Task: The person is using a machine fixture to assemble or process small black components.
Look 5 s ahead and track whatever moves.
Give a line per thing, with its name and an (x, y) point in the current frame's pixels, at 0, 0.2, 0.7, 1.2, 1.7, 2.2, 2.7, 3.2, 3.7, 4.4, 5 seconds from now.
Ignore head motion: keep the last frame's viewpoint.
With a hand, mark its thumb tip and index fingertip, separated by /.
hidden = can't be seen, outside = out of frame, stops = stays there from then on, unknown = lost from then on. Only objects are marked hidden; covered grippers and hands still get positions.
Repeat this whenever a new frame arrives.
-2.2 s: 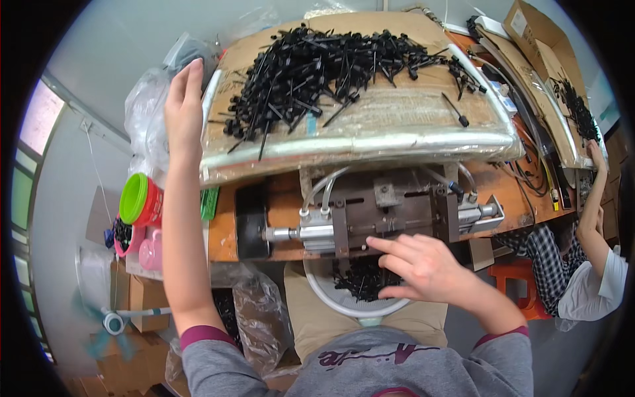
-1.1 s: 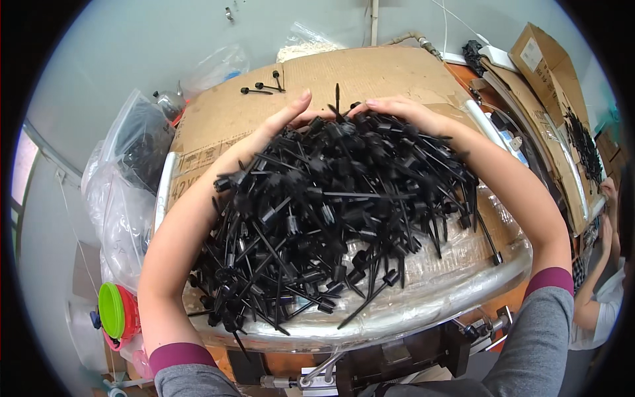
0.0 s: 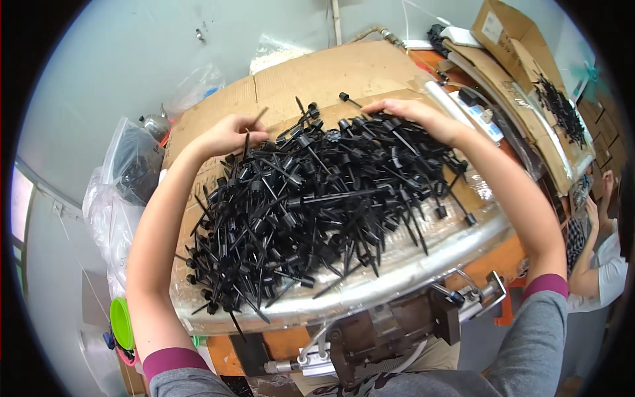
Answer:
pile of black plastic stems: (313, 198) (308, 195) (321, 243) stops
white mesh basket: (371, 366) (371, 366) (380, 360) (365, 320) (369, 330) (378, 340) (378, 352) (389, 385) stops
black plastic stem with cap: hidden hidden hidden hidden hidden hidden (237, 330) (237, 330) (237, 330) (226, 274) (303, 364)
left hand: (261, 136)/(263, 135) (263, 128)/(267, 123) (357, 393)/(363, 384) (352, 372)/(354, 365) (345, 361)/(346, 351) (365, 361)/(369, 350) (389, 383)/(394, 371) outside outside (230, 288)/(214, 280) (341, 374)/(322, 379)
right hand: (384, 102)/(362, 114) (364, 98)/(348, 120) (404, 391)/(405, 384) (374, 376)/(373, 371) (371, 386)/(370, 372) (381, 379)/(371, 352) outside unknown

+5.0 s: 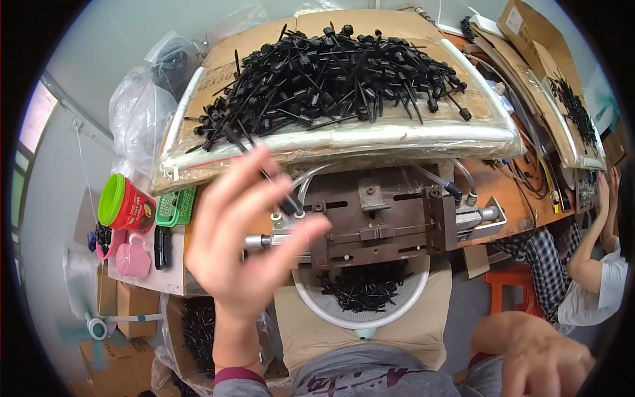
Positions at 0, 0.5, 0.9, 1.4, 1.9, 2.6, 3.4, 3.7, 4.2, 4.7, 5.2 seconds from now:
black plastic stem with cap: (270, 183) (366, 226) (370, 221) hidden hidden hidden hidden hidden hidden hidden hidden
black plastic stem with cap: hidden hidden (423, 100) (400, 161) (373, 223) hidden hidden hidden hidden hidden hidden
black plastic stem with cap: hidden hidden hidden hidden (384, 87) (372, 268) hidden hidden hidden hidden hidden
black plastic stem with cap: hidden hidden hidden hidden hidden hidden (290, 79) (364, 212) (374, 221) hidden hidden
left hand: (308, 218)/(284, 180) (377, 282)/(371, 265) (378, 275)/(374, 262) (375, 257)/(366, 222) (375, 276)/(376, 263) (324, 98)/(318, 90) (337, 75)/(319, 74) (368, 279)/(365, 258) (376, 274)/(375, 261) (396, 276)/(396, 245) (375, 250)/(370, 204)

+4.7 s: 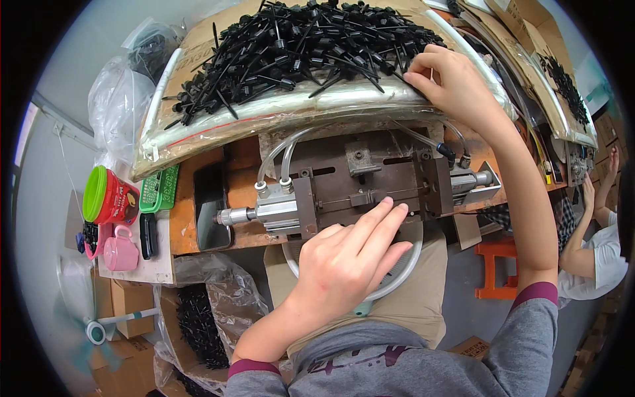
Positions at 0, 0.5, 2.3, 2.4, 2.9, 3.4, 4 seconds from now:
black plastic stem with cap: (409, 79) hidden (368, 193) (367, 192) hidden hidden hidden
black plastic stem with cap: hidden hidden (436, 196) (432, 208) (384, 214) (366, 192) hidden
black plastic stem with cap: hidden hidden (474, 210) (465, 237) (424, 262) (461, 198) (366, 189)
left hand: (397, 243)/(396, 208) (375, 213)/(368, 163) (371, 253)/(376, 233) (370, 248)/(374, 228) (385, 259)/(385, 232) (372, 246)/(372, 228) (334, 73)/(339, 51)
right hand: (405, 76)/(416, 76) (422, 107)/(428, 100) (419, 198)/(410, 183) (429, 208)/(417, 183) (411, 231)/(400, 204) (478, 237)/(441, 157) (380, 244)/(378, 231)

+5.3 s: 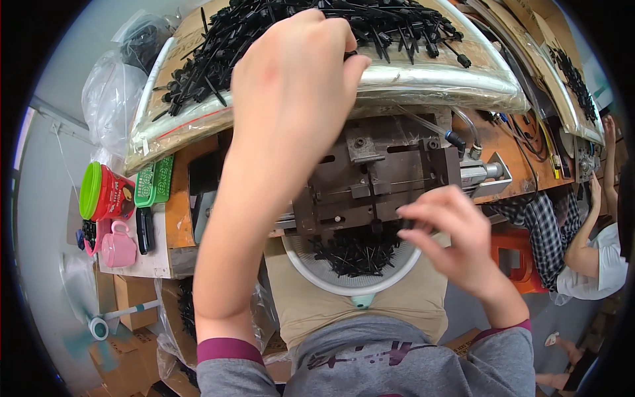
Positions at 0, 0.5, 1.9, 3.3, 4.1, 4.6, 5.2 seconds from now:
black plastic stem with cap: (374, 203) (371, 176) hidden hidden hidden hidden hidden
black plastic stem with cap: (350, 55) (346, 67) hidden hidden hidden hidden hidden
black plastic stem with cap: hidden hidden outside (429, 167) (373, 176) hidden hidden
black plastic stem with cap: hidden hidden hidden hidden outside (414, 97) (371, 177)
left hand: (353, 66)/(344, 54) (338, 81)/(337, 49) (363, 92)/(345, 33) (397, 242)/(399, 213) (384, 242)/(384, 216) (372, 163)/(384, 119) (376, 240)/(377, 223)
right hand: (410, 231)/(410, 210) (386, 240)/(390, 225) outside (412, 178)/(418, 186) (412, 18)/(414, 15) (436, 83)/(415, 77) (493, 151)/(461, 109)

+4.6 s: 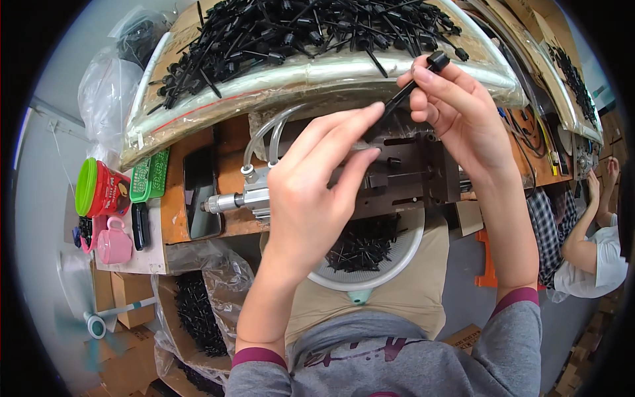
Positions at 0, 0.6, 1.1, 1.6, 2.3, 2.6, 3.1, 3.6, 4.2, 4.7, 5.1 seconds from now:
black plastic stem with cap: (410, 87) (366, 170) (360, 227) hidden hidden hidden hidden hidden hidden hidden hidden
black plastic stem with cap: (391, 162) (391, 162) (391, 162) (391, 162) (393, 172) (396, 175) (335, 189) (347, 179) (367, 168) hidden hidden
black plastic stem with cap: hidden (465, 120) (405, 149) (364, 170) hidden hidden hidden hidden hidden hidden hidden
black plastic stem with cap: hidden hidden hidden hidden hidden (433, 28) (384, 203) (367, 169) hidden hidden hidden
black plastic stem with cap: hidden hidden hidden hidden hidden hidden hidden hidden (407, 16) (368, 180) (366, 169)
left hand: (367, 155)/(379, 109) (372, 234)/(373, 217) (372, 281)/(371, 255) (351, 198)/(353, 181) (400, 183)/(379, 179) (391, 185)/(383, 171) (368, 255)/(368, 224) (358, 249)/(359, 222) (375, 234)/(374, 214) (372, 232)/(374, 206) (375, 232)/(374, 215)
right hand: (432, 73)/(411, 67) (492, 142)/(458, 100) (393, 246)/(389, 227) (381, 235)/(383, 225) (382, 26)/(396, 26) (413, 40)/(408, 28) (388, 245)/(394, 229) (380, 231)/(385, 214) (387, 37)/(388, 43) (385, 62)/(393, 60) (387, 50)/(394, 41)

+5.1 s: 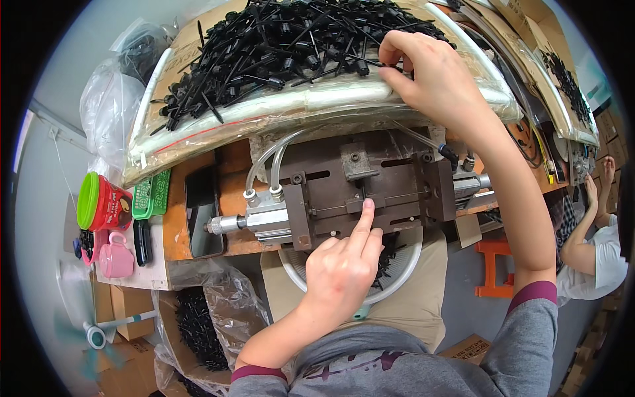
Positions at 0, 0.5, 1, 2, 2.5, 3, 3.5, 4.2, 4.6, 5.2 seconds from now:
black plastic stem with cap: (375, 65) (403, 126) (365, 190) hidden hidden hidden hidden hidden hidden hidden
black plastic stem with cap: hidden hidden (351, 64) (367, 190) hidden hidden hidden hidden hidden hidden
black plastic stem with cap: hidden hidden hidden (444, 37) (404, 182) (359, 199) (367, 197) hidden hidden hidden
black plastic stem with cap: hidden hidden hidden (452, 43) (420, 169) (446, 226) (432, 253) (369, 202) (367, 197) hidden
black plastic stem with cap: hidden hidden hidden (461, 58) (438, 184) (458, 230) (439, 253) (457, 244) (439, 264) (452, 241)
left hand: (374, 250)/(373, 235) (360, 111)/(363, 88) (372, 78)/(365, 63) (381, 250)/(379, 231) (373, 248)/(381, 218) (373, 255)/(374, 235) (375, 253)/(373, 233) (374, 263)/(379, 242) (381, 260)/(381, 235) (373, 264)/(376, 244)
right hand: (385, 71)/(392, 62) (406, 179)/(411, 154) (381, 250)/(383, 242) (441, 56)/(442, 50) (392, 205)/(386, 202) (421, 195)/(422, 182) (419, 220)/(418, 201) (419, 219)/(423, 199) (417, 222)/(412, 195) (418, 224)/(423, 175)

